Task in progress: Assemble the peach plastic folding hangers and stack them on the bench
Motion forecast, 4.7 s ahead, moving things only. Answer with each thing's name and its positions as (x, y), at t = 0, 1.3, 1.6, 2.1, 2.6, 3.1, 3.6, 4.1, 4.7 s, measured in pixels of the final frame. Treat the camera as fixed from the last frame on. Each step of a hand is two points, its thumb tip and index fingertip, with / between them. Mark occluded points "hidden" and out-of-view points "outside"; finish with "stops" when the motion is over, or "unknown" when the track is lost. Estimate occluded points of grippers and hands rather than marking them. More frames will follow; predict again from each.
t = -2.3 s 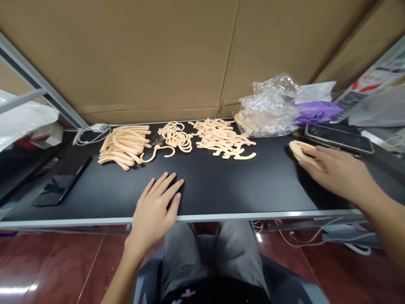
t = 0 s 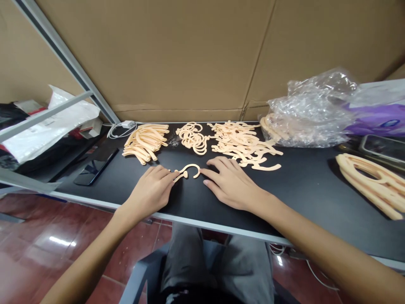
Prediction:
peach hanger hook: (191, 167) (195, 159) stops
peach hanger hook: hidden (190, 180) (191, 178) (197, 185) (197, 185) (197, 185) (197, 185) (198, 175) (185, 152)
curved peach hanger arm: hidden hidden (144, 154) (188, 177) (202, 178) (205, 163) (214, 176) (222, 168) (225, 161)
left hand: (176, 180)/(182, 174) (144, 162)/(149, 157) (149, 162)/(152, 159) (185, 180)/(193, 177) (199, 180)/(201, 177) (182, 170)/(182, 167) (202, 178)/(204, 177) (206, 198)/(199, 193) (191, 171)/(187, 168)
right hand: (207, 181)/(200, 172) (200, 197)/(195, 194) (201, 194)/(196, 191) (207, 182)/(201, 171) (206, 182)/(199, 178) (228, 155)/(227, 165) (212, 178)/(206, 180) (217, 167)/(212, 166) (219, 159)/(215, 163)

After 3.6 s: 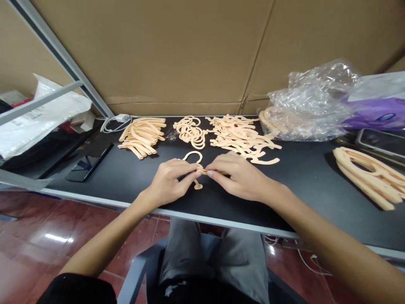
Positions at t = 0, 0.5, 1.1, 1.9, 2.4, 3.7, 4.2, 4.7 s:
peach hanger hook: (196, 182) (195, 170) (182, 146) (197, 141) (189, 158) (200, 167) (208, 169) (211, 169)
curved peach hanger arm: (212, 171) (220, 162) (223, 155) (220, 166) (223, 172) (228, 180) (229, 187) (234, 192)
left hand: (200, 172)/(202, 172) (204, 193)/(196, 188) (188, 165)/(184, 163) (202, 159)/(201, 155) (204, 166)/(208, 167) (201, 172)/(214, 174) (203, 176)/(218, 175) (206, 177)/(222, 176)
right hand: (210, 172)/(204, 174) (215, 161)/(210, 160) (217, 153)/(212, 158) (216, 164)/(215, 175) (219, 169)/(219, 181) (220, 175)/(229, 187) (222, 179)/(233, 191) (224, 183)/(236, 195)

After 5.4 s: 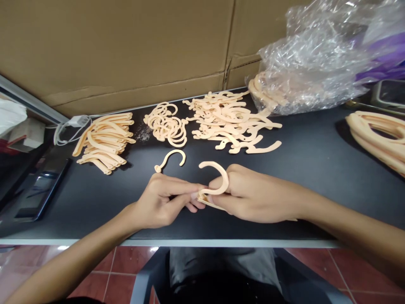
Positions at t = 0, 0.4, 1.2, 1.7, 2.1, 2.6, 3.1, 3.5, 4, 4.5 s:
peach hanger hook: (220, 177) (214, 170) (177, 137) (165, 139) (164, 125) (188, 177) (190, 178) (191, 177) (191, 176) hidden
curved peach hanger arm: (230, 209) (230, 207) (205, 174) (197, 179) (156, 172) (161, 202) (163, 207) (164, 206) (164, 206) hidden
curved peach hanger arm: hidden hidden hidden hidden hidden hidden hidden (98, 168) (98, 160) (212, 179)
left hand: (196, 195)/(214, 192) (195, 192)/(213, 184) (177, 160)/(181, 157) (159, 165)/(174, 163) (164, 195)/(169, 183) (199, 201)/(189, 200) (188, 203)/(183, 199) (109, 173)/(110, 161) (102, 158)/(107, 153) (201, 184)/(211, 179)
right hand: (210, 199)/(220, 213) (212, 191)/(220, 208) (205, 178)/(200, 176) (200, 179)/(193, 177) (201, 179)/(194, 184) (201, 184)/(190, 179) (204, 178)/(191, 175) (204, 178)/(193, 176) (203, 177)/(194, 173) (204, 185)/(194, 175)

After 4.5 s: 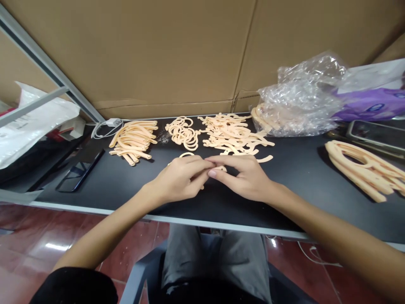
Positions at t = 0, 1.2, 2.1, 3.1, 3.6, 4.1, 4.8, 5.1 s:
peach hanger hook: hidden (202, 169) (194, 144) (204, 161) (205, 168) (205, 174) (210, 177) (213, 169)
curved peach hanger arm: hidden (181, 184) (187, 160) (183, 169) (184, 172) (185, 173) (188, 174) (189, 174)
curved peach hanger arm: (216, 170) (222, 166) (224, 164) (221, 176) (222, 182) (224, 185) (224, 184) (223, 180)
left hand: (208, 172)/(216, 171) (199, 184)/(191, 178) (207, 159)/(207, 162) (199, 174)/(205, 178) (201, 180)/(204, 183) (202, 181)/(206, 183) (203, 182)/(216, 177) (205, 180)/(216, 179)
right hand: (210, 172)/(204, 166) (215, 162)/(211, 169) (216, 159)/(216, 170) (215, 174)/(223, 185) (217, 179)/(226, 190) (221, 180)/(228, 192) (221, 179)/(231, 192) (221, 178)/(231, 189)

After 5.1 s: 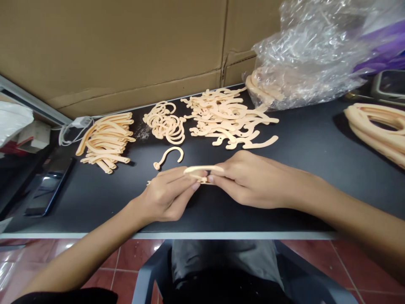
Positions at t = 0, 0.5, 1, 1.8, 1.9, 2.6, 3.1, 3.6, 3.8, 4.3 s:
peach hanger hook: (202, 170) (195, 160) (192, 177) (196, 170) (196, 170) (204, 196) (204, 185) (195, 165) (196, 160) (195, 167)
left hand: (194, 185)/(207, 183) (188, 178)/(198, 179) (189, 180)/(197, 180) (191, 179)/(197, 181) (191, 178)/(196, 180) (193, 190)/(200, 194) (196, 193)/(205, 191) (196, 185)/(202, 183) (196, 184)/(200, 182) (192, 180)/(200, 183)
right hand: (215, 178)/(229, 191) (217, 172)/(225, 181) (221, 174)/(225, 181) (224, 174)/(224, 180) (224, 173)/(225, 179) (223, 183)/(231, 192) (225, 182)/(230, 191) (222, 179)/(226, 186) (221, 178)/(228, 186) (218, 175)/(225, 185)

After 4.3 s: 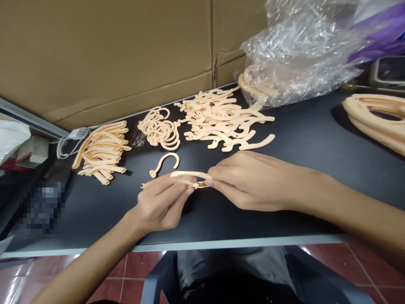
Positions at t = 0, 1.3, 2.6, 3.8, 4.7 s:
peach hanger hook: (190, 175) (193, 192) (202, 191) (194, 150) (181, 157)
curved peach hanger arm: (168, 186) (170, 189) (170, 192) (166, 181) (170, 195)
curved peach hanger arm: (215, 183) (213, 187) (216, 192) (219, 182) (218, 178)
left hand: (188, 189)/(196, 191) (189, 193)/(201, 192) (191, 199)/(202, 189) (191, 178)/(193, 178) (153, 212)/(160, 208)
right hand: (215, 181)/(223, 190) (220, 182)/(226, 192) (220, 187)/(230, 197) (210, 183)/(211, 186) (209, 187)/(217, 183)

